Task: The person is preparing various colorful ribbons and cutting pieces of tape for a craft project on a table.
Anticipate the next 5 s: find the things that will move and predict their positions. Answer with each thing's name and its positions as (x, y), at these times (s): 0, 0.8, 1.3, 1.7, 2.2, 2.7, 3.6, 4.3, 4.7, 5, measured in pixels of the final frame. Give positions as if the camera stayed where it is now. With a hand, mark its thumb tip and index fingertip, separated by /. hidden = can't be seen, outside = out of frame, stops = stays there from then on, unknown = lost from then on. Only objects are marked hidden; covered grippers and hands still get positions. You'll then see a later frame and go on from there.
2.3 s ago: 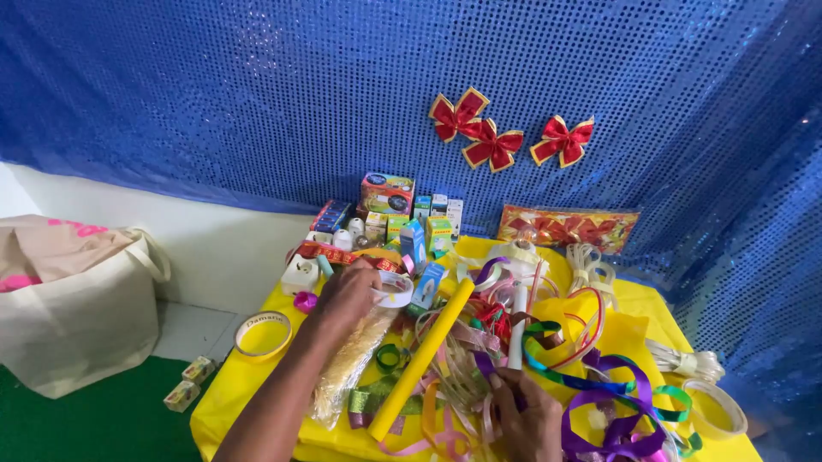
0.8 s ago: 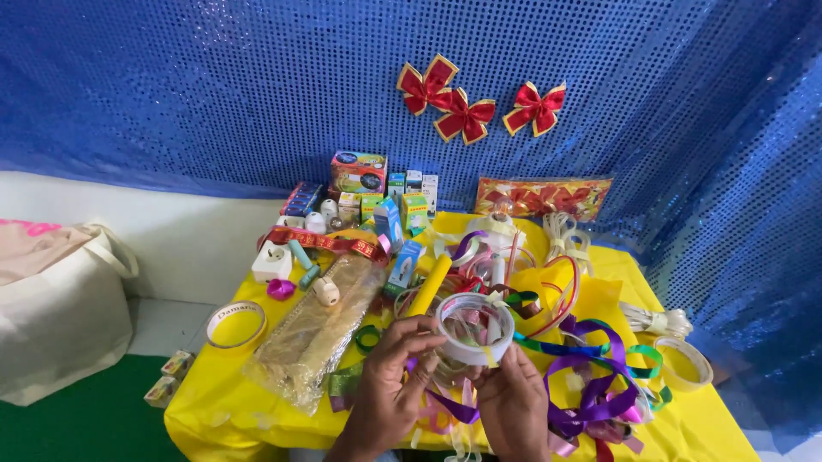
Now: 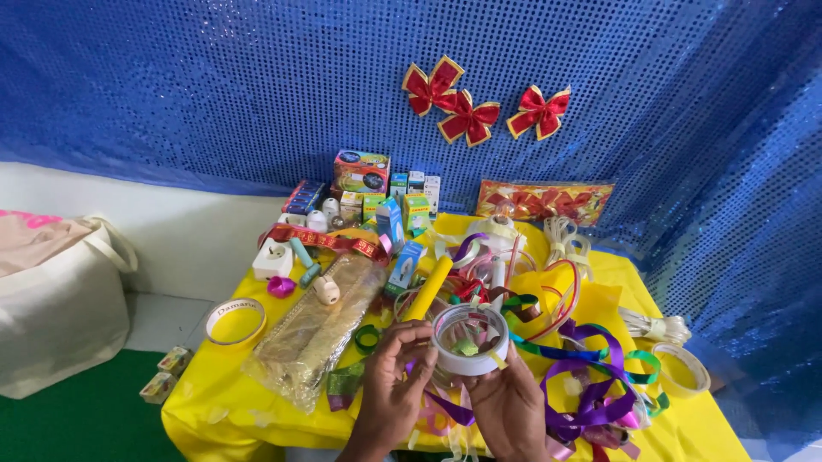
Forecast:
white tape roll: (470, 339) (456, 342) (454, 351) (471, 344) (473, 353) (492, 342) (393, 319) (384, 353) (360, 346) (339, 351)
left hand: (434, 352)/(434, 333) (420, 350)/(419, 328) (419, 358)/(410, 339) (433, 350)/(427, 327) (431, 357)/(423, 358) (426, 346)/(420, 334) (373, 321)/(388, 313) (366, 332)/(369, 336) (338, 332)/(342, 331) (315, 337)/(318, 339)
right hand: (507, 344)/(484, 323) (491, 361)/(476, 358) (490, 360)/(472, 338) (506, 353)/(490, 359) (510, 355)/(492, 356) (533, 352)/(510, 352) (595, 362)/(571, 352) (686, 427)/(684, 423) (628, 418)/(632, 413) (543, 432)/(564, 410)

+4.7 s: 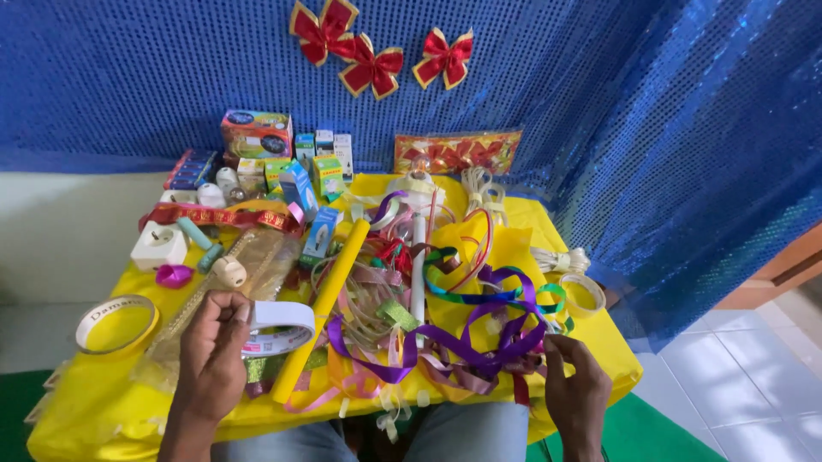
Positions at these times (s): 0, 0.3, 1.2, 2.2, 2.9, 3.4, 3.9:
white tape roll: (275, 329) (252, 338) (237, 358) (243, 359) (245, 353) (288, 343) (335, 360)
black-handled scissors: hidden hidden hidden hidden (547, 296) (595, 296) (558, 285)
purple satin ribbon: (498, 323) (498, 323) (489, 321) (493, 322) (476, 301) (480, 322) (480, 322)
shiny green and teal ribbon: (464, 298) (464, 298) (464, 298) (464, 298) (453, 270) (458, 287) (458, 287)
left hand: (246, 318)/(251, 316) (219, 327)/(225, 329) (200, 350)/(205, 351) (204, 349)/(209, 348) (207, 343)/(214, 342) (250, 329)/(256, 329) (306, 331)/(314, 337)
right hand: (545, 347)/(548, 342) (474, 374)/(491, 350) (513, 365)/(520, 361) (475, 379)/(476, 368) (610, 253)/(594, 242) (705, 262)/(677, 251) (683, 261)/(670, 259)

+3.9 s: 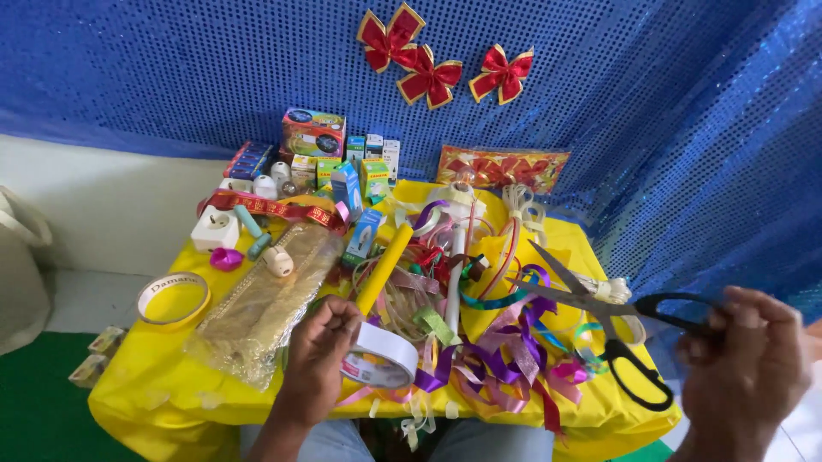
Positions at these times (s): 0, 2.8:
white tape roll: (378, 357) (325, 306)
black-handled scissors: (604, 312) (434, 374)
left hand: (354, 325)/(360, 332) (321, 311)/(335, 289)
right hand: (744, 303)/(730, 300) (427, 381)/(408, 361)

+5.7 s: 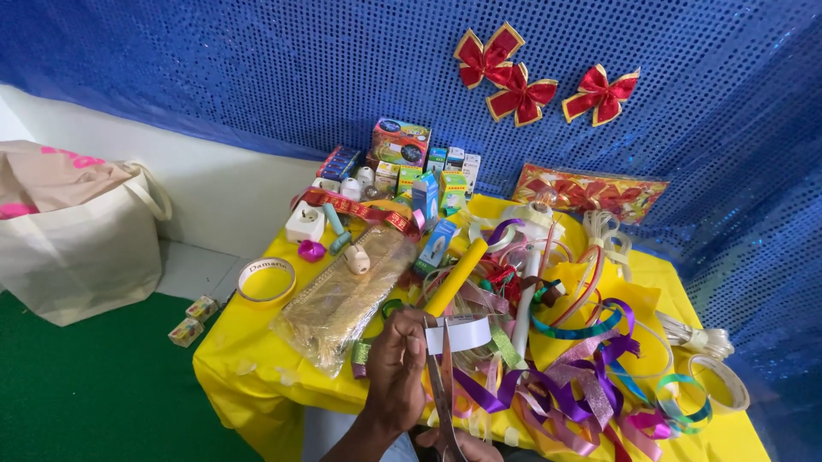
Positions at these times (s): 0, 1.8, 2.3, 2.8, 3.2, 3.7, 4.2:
white tape roll: (456, 335) (444, 321) (443, 315) (445, 315) (438, 313) stops
black-handled scissors: (444, 408) hidden (443, 409) (435, 390) (430, 381) (423, 375) (421, 375)
left hand: (416, 339)/(422, 350) (410, 327)/(422, 329) (410, 323)/(421, 325) (404, 322)/(423, 313) (397, 317)/(413, 322) (401, 320)/(404, 334) (401, 319)/(401, 335)

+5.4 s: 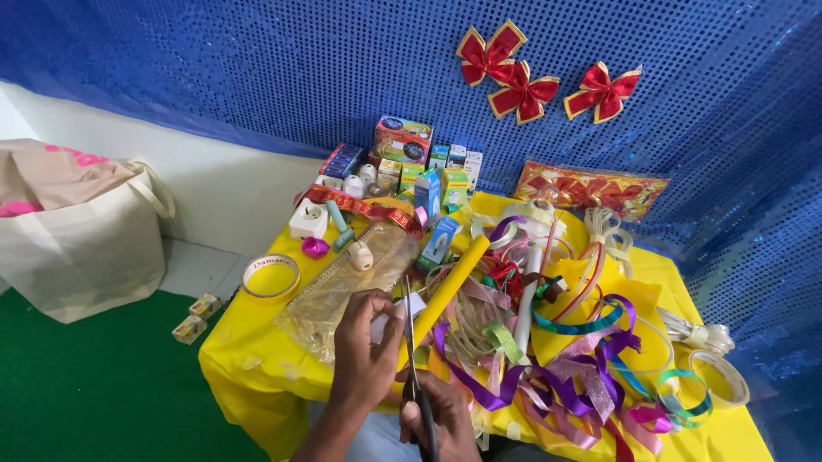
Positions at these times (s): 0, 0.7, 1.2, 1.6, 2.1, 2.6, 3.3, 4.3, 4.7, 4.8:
black-handled scissors: (412, 367) (415, 368) (404, 374) (402, 374) (397, 380) (398, 378) (390, 375) (401, 376) stops
left hand: (400, 313)/(395, 319) (381, 333)/(385, 321) (389, 327)/(387, 322) (394, 332)/(389, 323) (386, 335)/(383, 326) (384, 330)/(387, 326) (379, 328)/(384, 319) (391, 333)/(391, 333) (390, 326)/(385, 334) (391, 324)/(386, 333)
right hand: (403, 405)/(389, 383) (416, 400)/(392, 388) (411, 409)/(378, 399) (409, 416)/(372, 397) (398, 423)/(371, 398) (427, 404)/(370, 402) (401, 411)/(364, 409) (428, 399)/(374, 397) stops

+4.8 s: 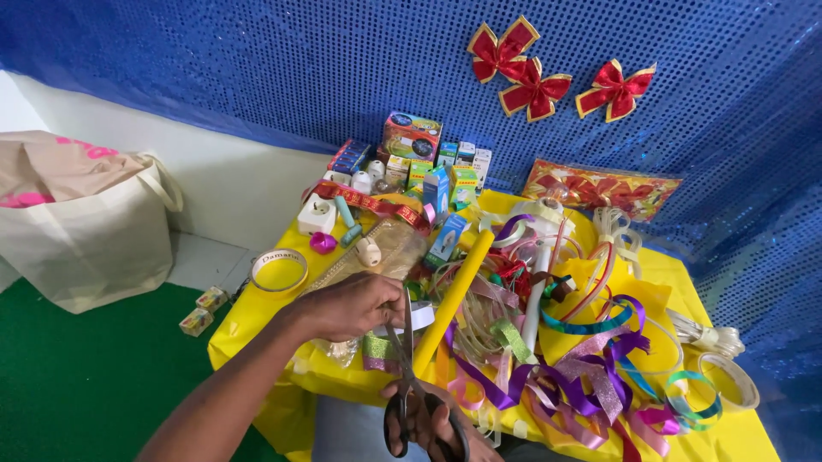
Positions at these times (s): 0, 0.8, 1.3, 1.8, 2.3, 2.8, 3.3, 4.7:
white tape roll: (408, 317) (402, 323) (404, 320) (406, 318) (410, 317) (417, 306) (407, 286) (415, 334)
black-handled scissors: (407, 370) (403, 375) (420, 368) (431, 364) (438, 361) (445, 363) (441, 410) (481, 372)
left hand: (400, 317)/(395, 326) (398, 327)/(396, 329) (390, 324)/(409, 288) (408, 319)/(416, 286) (415, 319)/(418, 295) (420, 308)/(422, 281) (410, 269)/(407, 250) (444, 323)/(457, 312)
right hand: (438, 394)/(382, 389) (425, 406)/(376, 389) (461, 390)/(388, 385) (487, 383)/(402, 382) (508, 379)/(417, 382) (518, 382)/(421, 381) (530, 430)/(407, 408) (467, 412)/(467, 367)

